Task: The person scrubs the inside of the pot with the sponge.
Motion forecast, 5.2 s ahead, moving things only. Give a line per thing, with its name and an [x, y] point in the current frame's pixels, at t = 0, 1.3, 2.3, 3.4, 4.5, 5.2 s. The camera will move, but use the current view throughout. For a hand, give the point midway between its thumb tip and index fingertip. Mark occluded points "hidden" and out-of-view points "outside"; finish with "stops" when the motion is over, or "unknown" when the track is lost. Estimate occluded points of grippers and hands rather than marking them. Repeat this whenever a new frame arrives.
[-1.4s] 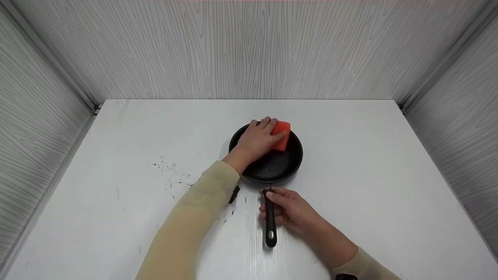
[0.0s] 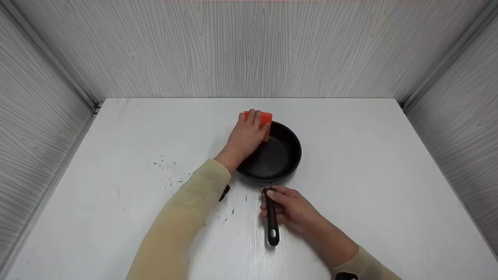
orange sponge: [260, 124] [248, 129] [241, 135] [236, 145] [237, 155] [241, 162]
left hand: [260, 123] [247, 129] [236, 139] [233, 148] [234, 155] [238, 160]

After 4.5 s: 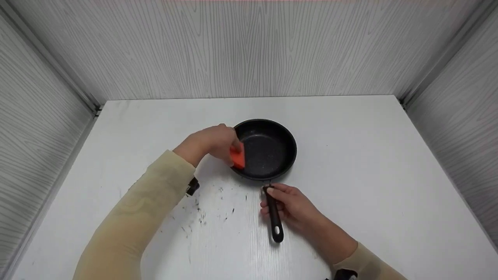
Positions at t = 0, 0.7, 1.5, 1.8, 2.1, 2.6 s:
orange sponge: [237, 155] [240, 161] [246, 165] [248, 166] [258, 170] [264, 171]
left hand: [234, 155] [238, 159] [242, 163] [246, 164] [254, 168] [264, 169]

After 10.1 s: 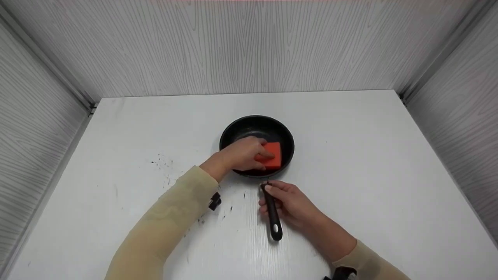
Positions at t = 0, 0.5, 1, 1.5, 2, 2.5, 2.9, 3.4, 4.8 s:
orange sponge: [268, 156] [272, 150] [269, 146] [264, 142] [261, 140] [256, 141] [254, 139] [234, 130] [199, 154]
left hand: [266, 159] [270, 154] [268, 149] [263, 144] [259, 143] [255, 144] [253, 140] [233, 130] [197, 152]

